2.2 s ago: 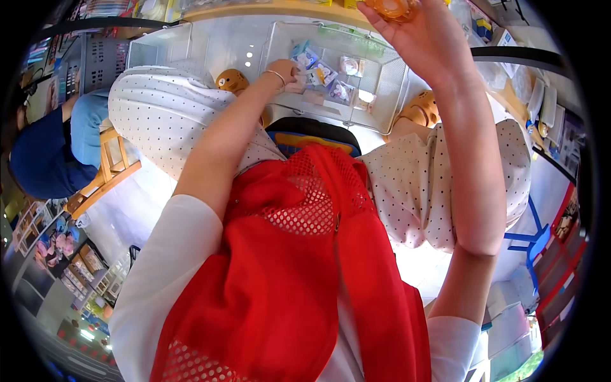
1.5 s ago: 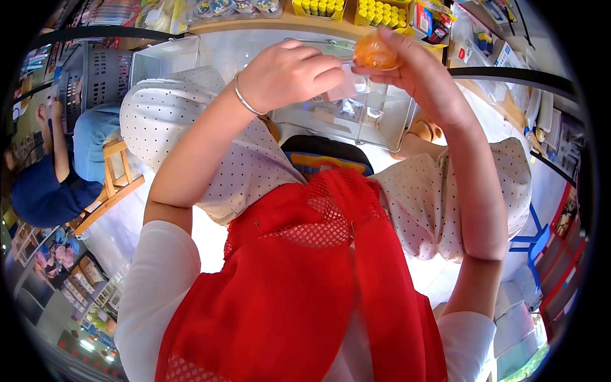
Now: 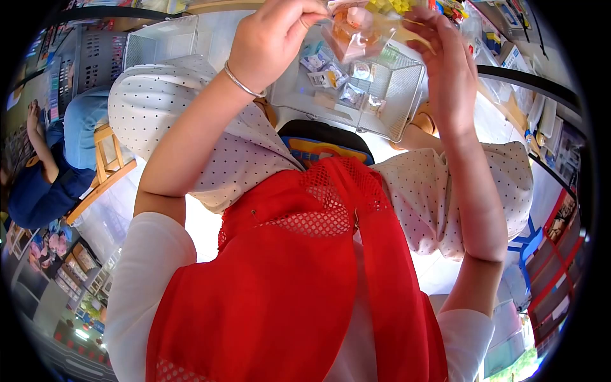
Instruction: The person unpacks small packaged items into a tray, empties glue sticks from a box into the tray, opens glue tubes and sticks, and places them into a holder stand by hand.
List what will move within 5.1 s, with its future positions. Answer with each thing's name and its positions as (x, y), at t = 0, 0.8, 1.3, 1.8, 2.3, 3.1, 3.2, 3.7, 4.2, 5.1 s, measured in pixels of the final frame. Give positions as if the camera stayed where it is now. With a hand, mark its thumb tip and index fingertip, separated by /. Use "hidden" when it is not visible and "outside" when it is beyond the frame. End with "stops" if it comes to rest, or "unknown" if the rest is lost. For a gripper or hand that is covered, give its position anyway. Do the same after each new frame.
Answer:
orange correction tape: (350, 29) (353, 64) hidden hidden hidden (370, 26) (371, 22) (371, 9) (420, 9) (473, 19)
clear blister pack with pink card: (355, 32) (352, 69) (343, 50) (353, 61) (356, 73) (368, 29) (369, 25) (371, 7) (373, 43) (473, 20)
left hand: outside (325, 32)/(347, 37) (353, 68)/(344, 28) (359, 84)/(359, 34) (361, 92)/(357, 49) (347, 12)/outside (350, 2)/outside outside (359, 11)/(365, 6) (350, 17)/(356, 22)
right hand: (434, 2)/outside (387, 36)/(368, 39) (396, 38)/(388, 30) (382, 50)/(384, 30) (380, 53)/(371, 34) (373, 52)/outside (373, 43)/outside (363, 32)/outside (360, 29)/(362, 16) (493, 7)/(486, 5)

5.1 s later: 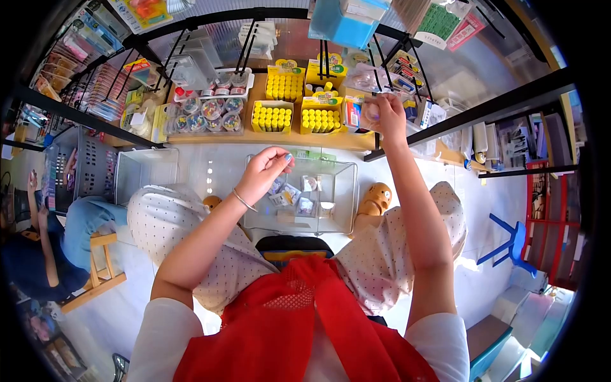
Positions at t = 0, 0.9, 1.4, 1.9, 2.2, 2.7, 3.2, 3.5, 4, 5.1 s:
orange correction tape: (372, 113) (366, 94) hidden hidden hidden hidden hidden (362, 94) stops
clear blister pack with pink card: (372, 114) (366, 94) hidden hidden hidden hidden hidden (362, 94) stops
clear pack with pale correction tape: hidden hidden hidden hidden hidden hidden (274, 199) (279, 200) (266, 199) (286, 167)
left hand: (286, 157)/(290, 158) (294, 156)/(299, 158) (293, 168)/(299, 157) (305, 189)/(308, 180) (297, 188)/(303, 186) (296, 190)/(300, 175) (252, 162)/(256, 161) (248, 178)/(246, 168) (240, 164)/(234, 160) (282, 175)/(274, 151)
right hand: (381, 95)/(377, 96) (378, 87)/(372, 84) (338, 135)/(339, 137) (305, 182)/(308, 177) (298, 188)/(303, 184) (294, 180)/(295, 185) (293, 201)/(291, 196) (272, 213)/(282, 211) (274, 184)/(270, 200) (310, 177)/(303, 161)

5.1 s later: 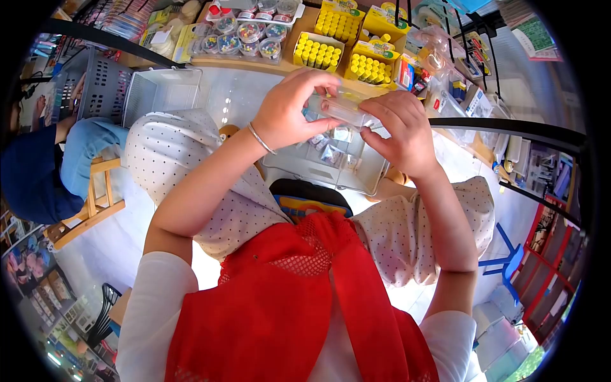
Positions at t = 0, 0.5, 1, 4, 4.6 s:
clear pack with pale correction tape: (346, 111) (347, 109) (389, 53) hidden hidden
clear pack with cartoon card: hidden hidden hidden (340, 130) (344, 82)
left hand: (336, 119)/(336, 88) (336, 125)/(331, 105) (337, 109)/(334, 73) (317, 84)/(317, 81) (335, 100)/(338, 90)
right hand: (368, 129)/(369, 109) (355, 121)/(360, 97) (400, 46)/(401, 36) (349, 119)/(339, 129) (379, 74)/(367, 73)

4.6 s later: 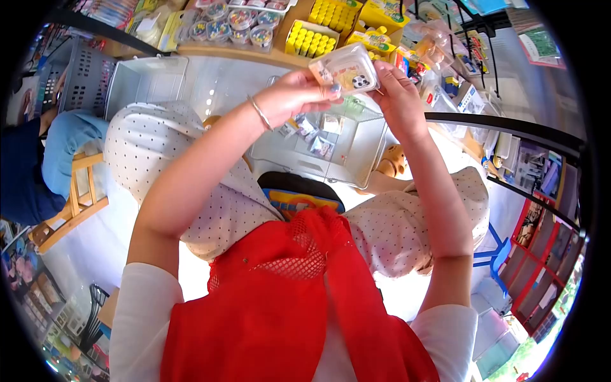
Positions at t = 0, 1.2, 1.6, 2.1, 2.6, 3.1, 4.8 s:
clear pack with cartoon card: (345, 71) (381, 31) (381, 32) (385, 33) (389, 24) outside hidden
left hand: (336, 90)/(337, 79) (330, 70)/(332, 71) (328, 70)/(331, 70) (328, 74)/(331, 72) (330, 77)/(332, 74) (334, 81)/(337, 77) (279, 30)/(284, 34)
right hand: (383, 65)/(370, 64) (403, 24)/(398, 23) (406, 24)/(399, 24) (407, 21)/(402, 24) (407, 16)/(402, 17) outside (345, 155)/(345, 152)

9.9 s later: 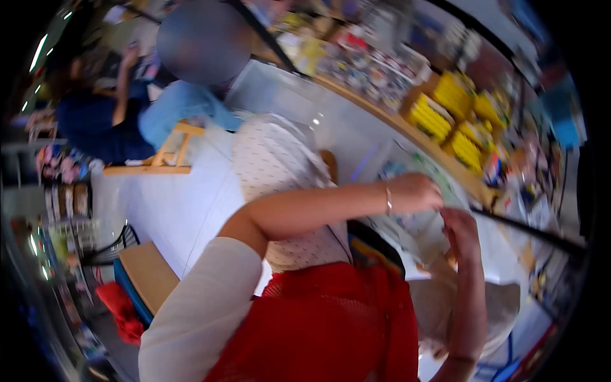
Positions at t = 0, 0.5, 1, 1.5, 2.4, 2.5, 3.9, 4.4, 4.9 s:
clear pack with purple correction tape: (404, 216) (404, 216) (404, 216) (404, 214) (447, 180) (446, 179) (500, 106) hidden hidden
left hand: (433, 210)/(437, 207) (432, 205)/(435, 203) (410, 184)/(406, 181) (413, 189)/(407, 182) (446, 158)/(454, 151) (446, 168)/(455, 161) (446, 136)/(453, 135) (437, 100)/(441, 100) (427, 104)/(432, 104)
right hand: (446, 213)/(441, 213) (442, 208)/(437, 208) (411, 212)/(416, 205) (405, 227)/(413, 214) (457, 191)/(464, 179) (463, 187)/(463, 177) (512, 108)/(512, 108) (458, 164)/(457, 166) (421, 210)/(428, 194)

